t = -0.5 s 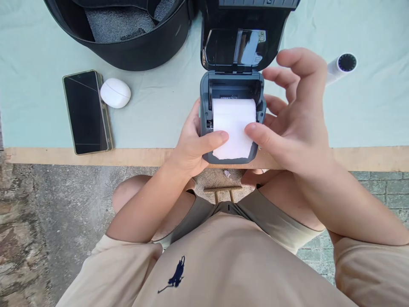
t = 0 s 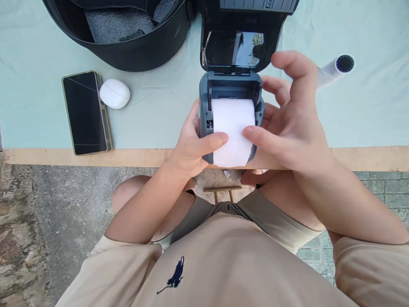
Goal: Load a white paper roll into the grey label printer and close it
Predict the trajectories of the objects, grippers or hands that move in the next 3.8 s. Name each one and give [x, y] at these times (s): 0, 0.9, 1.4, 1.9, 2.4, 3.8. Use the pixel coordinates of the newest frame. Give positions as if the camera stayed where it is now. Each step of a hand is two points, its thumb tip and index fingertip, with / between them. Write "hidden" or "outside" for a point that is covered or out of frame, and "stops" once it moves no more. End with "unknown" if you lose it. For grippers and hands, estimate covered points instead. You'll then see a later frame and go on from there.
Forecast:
grey label printer: [231, 113] [238, 118] [238, 119] [239, 117] [238, 119] [230, 116]
white paper roll with narrow core: [233, 124] [238, 150] [236, 156] [237, 152] [232, 152] hidden
left hand: [231, 133]/[222, 99] [238, 147]/[230, 107] [229, 127]/[229, 103] [199, 100]/[235, 99] [201, 100]/[232, 102] [204, 106]/[229, 103]
right hand: [246, 130]/[275, 60] [258, 130]/[258, 102] [246, 139]/[251, 86] [251, 130]/[253, 80] [247, 144]/[253, 76] unknown

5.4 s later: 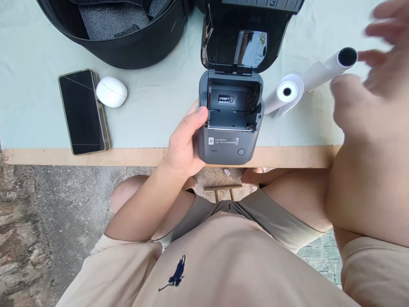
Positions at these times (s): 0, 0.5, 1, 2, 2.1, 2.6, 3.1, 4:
grey label printer: [230, 113] [233, 113] [231, 114] [234, 115] [234, 116] [230, 113] [235, 115] [236, 121]
white paper roll with wide black core: [331, 68] [313, 76] hidden [237, 110] [231, 110] [226, 124] [237, 129] [233, 161]
left hand: [207, 103]/[230, 94] [207, 103]/[230, 96] [206, 105]/[226, 102] [228, 114]/[230, 97] [227, 113]/[229, 99] [229, 128]/[224, 102] [234, 134]/[226, 101] [233, 133]/[234, 102]

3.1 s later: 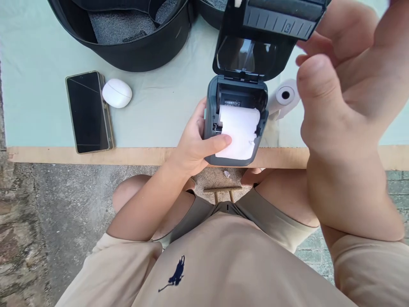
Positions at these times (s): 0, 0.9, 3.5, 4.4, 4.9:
white paper roll with narrow core: [283, 98] [283, 98] [283, 98] [283, 98] [327, 78]
white paper roll with wide black core: [238, 129] [235, 158] hidden hidden hidden
left hand: [235, 134]/[228, 102] [234, 133]/[235, 103] [214, 107]/[235, 100] [215, 107]/[235, 99] [213, 110]/[230, 105]

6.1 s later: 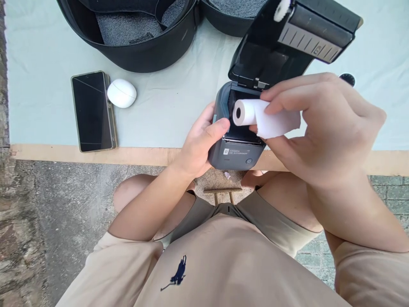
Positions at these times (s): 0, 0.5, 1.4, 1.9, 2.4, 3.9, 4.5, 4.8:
white paper roll with narrow core: [261, 115] [256, 117] [240, 123] [239, 126] [244, 130] [238, 151] [242, 129] [239, 128]
left hand: [228, 113]/[237, 105] [237, 120]/[240, 105] [237, 132]/[229, 103] [235, 131]/[227, 103] [242, 145]/[233, 103] [205, 102]/[237, 103] [218, 106]/[237, 111] [215, 106]/[234, 105]
right hand: [269, 124]/[262, 118] [265, 122]/[262, 118] [249, 138]/[256, 106] [248, 145]/[269, 82] unknown

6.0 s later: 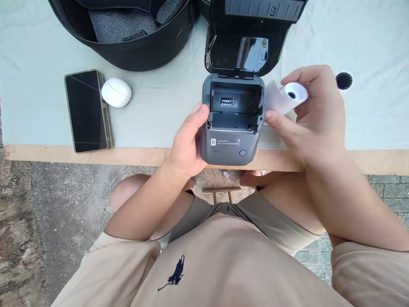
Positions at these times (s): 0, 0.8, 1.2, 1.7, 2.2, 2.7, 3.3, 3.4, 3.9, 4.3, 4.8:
grey label printer: [233, 115] [232, 116] [234, 113] [234, 116] [233, 119] [234, 118] [233, 117] [236, 119] [234, 119] [237, 122] [240, 122]
white paper roll with narrow core: [286, 97] [278, 103] stops
white paper roll with wide black core: [343, 82] [343, 82] [340, 81] [300, 94] [243, 112] [240, 121] [233, 128] [237, 131] [234, 147] [233, 162] [236, 157]
left hand: [206, 101]/[232, 100] [207, 102]/[230, 102] [200, 99]/[233, 101] [209, 102]/[233, 99] [222, 112]/[230, 101] [216, 110]/[228, 102] [233, 129]/[226, 102] [236, 133]/[228, 100] [234, 135]/[222, 93] [228, 124]/[229, 102] [207, 101]/[233, 105]
right hand: [266, 118]/[283, 90] [319, 104]/[357, 52] [316, 100]/[365, 37] unknown

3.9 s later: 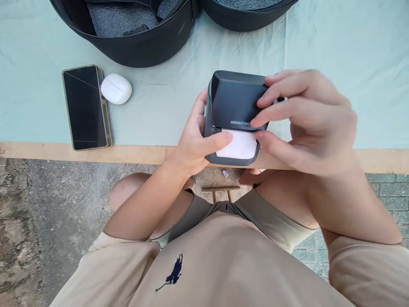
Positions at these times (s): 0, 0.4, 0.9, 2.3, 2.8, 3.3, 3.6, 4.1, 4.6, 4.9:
white paper roll with narrow core: [279, 101] [279, 101] [279, 101] [279, 101] [279, 101] [279, 101] [279, 101] [281, 101] [344, 78] [328, 76]
white paper roll with wide black core: [237, 144] [236, 158] [239, 154] [242, 125] [287, 103] [341, 77] [314, 88] hidden hidden hidden
left hand: [237, 132]/[224, 90] [231, 121]/[232, 99] [210, 98]/[235, 102] [216, 103]/[237, 98] [209, 101]/[238, 102] [212, 99]/[242, 98] [212, 98]/[242, 99] [206, 100]/[238, 95] stops
right hand: [260, 135]/[259, 125] [253, 141]/[257, 118] [265, 129]/[260, 116] [248, 120]/[246, 107] unknown

